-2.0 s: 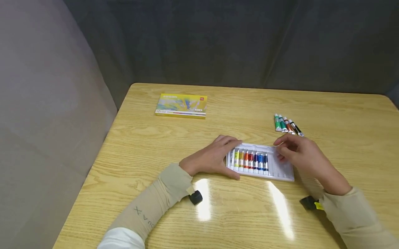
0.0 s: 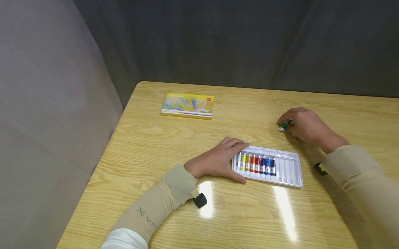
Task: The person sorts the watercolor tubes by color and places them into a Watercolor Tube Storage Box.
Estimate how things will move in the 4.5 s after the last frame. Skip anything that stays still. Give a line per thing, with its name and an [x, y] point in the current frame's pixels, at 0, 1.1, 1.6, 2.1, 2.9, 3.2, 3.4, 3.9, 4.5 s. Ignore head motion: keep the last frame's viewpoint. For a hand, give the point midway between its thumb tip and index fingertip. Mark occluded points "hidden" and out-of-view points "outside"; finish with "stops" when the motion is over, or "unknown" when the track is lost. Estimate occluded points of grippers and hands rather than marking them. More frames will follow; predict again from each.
light green paint tube: [285, 125] [281, 128] [286, 131] [289, 143] [283, 160] [282, 165] [281, 167] stops
right hand: [286, 124] [281, 130] [285, 133] [287, 143] [284, 155] [283, 160] [281, 162] stops

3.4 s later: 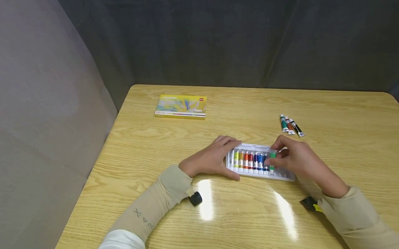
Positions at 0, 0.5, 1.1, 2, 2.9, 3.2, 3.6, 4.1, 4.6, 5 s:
right hand: [272, 157] [273, 157] [272, 158] [272, 158] [272, 158] [272, 158] [272, 156] [271, 153] [282, 141] [288, 130]

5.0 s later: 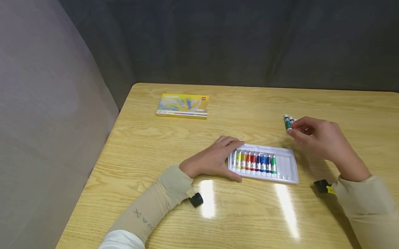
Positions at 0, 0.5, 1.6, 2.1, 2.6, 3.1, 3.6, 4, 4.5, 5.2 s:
dark green paint tube: [287, 123] [287, 123] [286, 127] [283, 122] [288, 118] [287, 126] [280, 138] [280, 149] [280, 159] [281, 163]
right hand: [292, 131] [295, 124] [288, 127] [285, 124] [289, 118] [287, 121] [280, 133] [281, 144] [282, 152] [280, 159]

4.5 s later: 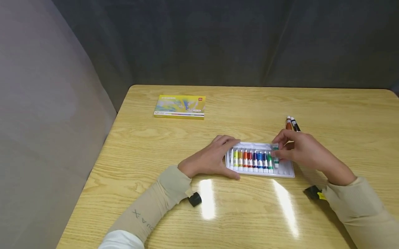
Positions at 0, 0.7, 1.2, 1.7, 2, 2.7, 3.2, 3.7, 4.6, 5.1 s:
right hand: [277, 150] [275, 156] [275, 157] [276, 154] [276, 153] [286, 138] [293, 127] [296, 122] [287, 128] [283, 126]

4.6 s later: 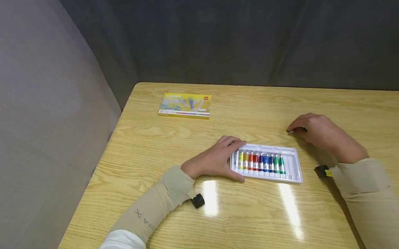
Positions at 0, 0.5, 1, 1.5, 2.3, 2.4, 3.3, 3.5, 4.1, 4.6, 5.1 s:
brown paint tube: [294, 131] [292, 126] [290, 133] [287, 149] [288, 163] stops
right hand: [295, 131] [291, 128] [291, 129] [288, 144] [288, 157] [287, 158] [286, 158] [286, 156] [286, 157] [288, 148] [303, 135]

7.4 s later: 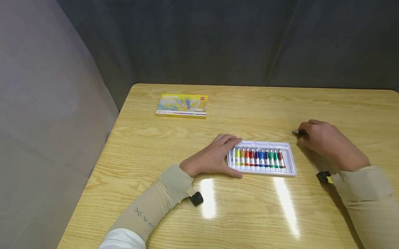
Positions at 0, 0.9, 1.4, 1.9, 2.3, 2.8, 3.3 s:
black paint tube: [299, 133] [293, 139] [287, 155] [288, 160] stops
right hand: [304, 133] [292, 138] [287, 151] [289, 155] [288, 155] [288, 155] [286, 151]

